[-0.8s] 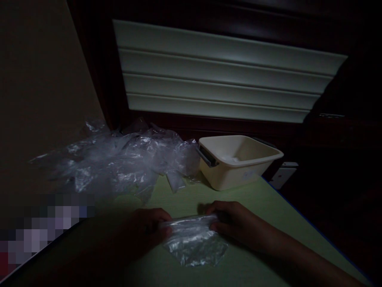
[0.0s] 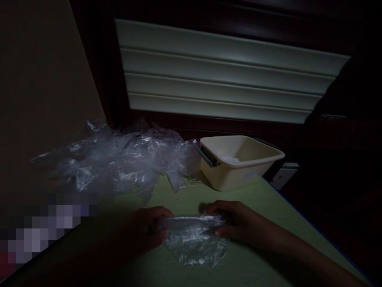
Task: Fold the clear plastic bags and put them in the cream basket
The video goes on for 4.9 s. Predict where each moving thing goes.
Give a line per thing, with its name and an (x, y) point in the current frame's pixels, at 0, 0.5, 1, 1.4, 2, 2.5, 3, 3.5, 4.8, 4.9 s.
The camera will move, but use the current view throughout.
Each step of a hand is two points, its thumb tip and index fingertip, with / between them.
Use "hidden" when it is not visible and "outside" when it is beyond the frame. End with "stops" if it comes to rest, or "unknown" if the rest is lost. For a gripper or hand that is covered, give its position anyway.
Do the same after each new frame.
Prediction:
left hand: (166, 233)/(171, 227) (169, 256)/(177, 229) (164, 235)/(172, 223) (166, 236)/(170, 224) (167, 233)/(170, 223) stops
right hand: (211, 235)/(205, 221) (213, 228)/(206, 222) (211, 238)/(204, 219) (215, 231)/(208, 225) (214, 232)/(208, 224) (212, 238)/(208, 224) (215, 234)/(210, 223) (217, 231)/(209, 222) (199, 275)/(184, 255) (198, 273)/(183, 255)

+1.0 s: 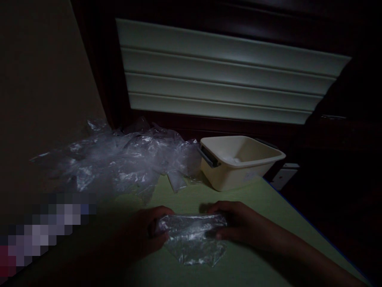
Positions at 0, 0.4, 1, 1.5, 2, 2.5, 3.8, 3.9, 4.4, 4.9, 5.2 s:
clear plastic bag: (192, 237) (193, 238) (193, 237) (193, 238) (193, 237) (193, 236) (198, 239) (199, 239) (191, 242) (186, 243) (203, 243)
left hand: (164, 236)/(173, 223) (166, 237)/(171, 225) (168, 233)/(171, 223) (165, 231)/(168, 229) (166, 230)/(169, 231) (166, 231)/(167, 233) unknown
right hand: (212, 238)/(204, 220) (216, 232)/(208, 226) (214, 232)/(209, 225) (213, 238)/(209, 224) (215, 235)/(210, 223) (218, 232)/(210, 223) (200, 276)/(184, 255) (198, 274)/(184, 256) (203, 276)/(184, 257) outside/(180, 255) outside/(170, 242)

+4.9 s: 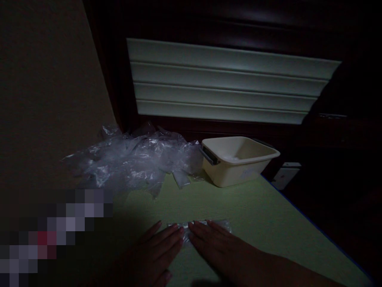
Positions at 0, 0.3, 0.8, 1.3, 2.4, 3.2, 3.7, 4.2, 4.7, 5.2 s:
clear plastic bag: (191, 229) (206, 228) (199, 233) (181, 223) (186, 219) (186, 215) (187, 210) (188, 213) (188, 218) (187, 220)
left hand: (159, 265)/(186, 243) (162, 264)/(190, 242) (156, 263)/(187, 248) (155, 271)/(178, 249) unknown
right hand: (203, 284)/(186, 238) outside/(177, 228) (221, 283)/(209, 231) (203, 227)/(195, 222) (196, 230)/(192, 235) (199, 236)/(189, 234) (193, 225)/(196, 236) (194, 229)/(202, 237) (195, 233)/(193, 223) (198, 237)/(199, 230)

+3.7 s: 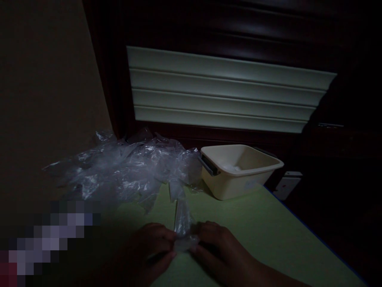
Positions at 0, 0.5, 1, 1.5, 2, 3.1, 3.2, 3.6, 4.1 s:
clear plastic bag: (184, 230) (186, 233) (185, 240) (185, 242) (186, 240) (187, 239) (186, 238) (184, 235) (183, 233)
left hand: (169, 248)/(175, 256) (168, 246)/(170, 256) (169, 252)/(169, 267) (169, 250)/(172, 262) (169, 254)/(181, 264) (162, 259)/(185, 248) (164, 253)/(184, 250) (167, 249)/(181, 250) (168, 245)/(179, 248)
right hand: (191, 249)/(194, 263) (193, 255)/(202, 266) (193, 260)/(191, 247) (197, 264)/(198, 255) (193, 266)/(185, 259) (202, 259)/(193, 261) (205, 263)/(191, 256) (195, 256)/(186, 255) (193, 245)/(190, 258)

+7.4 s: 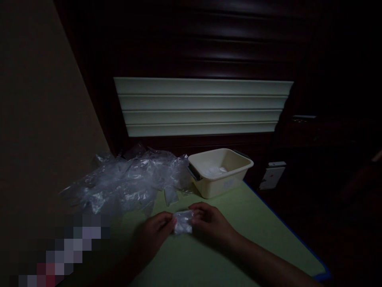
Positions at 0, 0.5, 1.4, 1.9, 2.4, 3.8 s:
clear plastic bag: (183, 222) (216, 173) (216, 170) (217, 173) (215, 174) hidden
left hand: (177, 220)/(176, 228) (194, 188)/(198, 188) unknown
right hand: (188, 222)/(188, 212) (220, 171)/(219, 172) (223, 170)/(224, 170) (224, 179)/(225, 178) (216, 183)/(216, 181) (159, 174)/(161, 169)

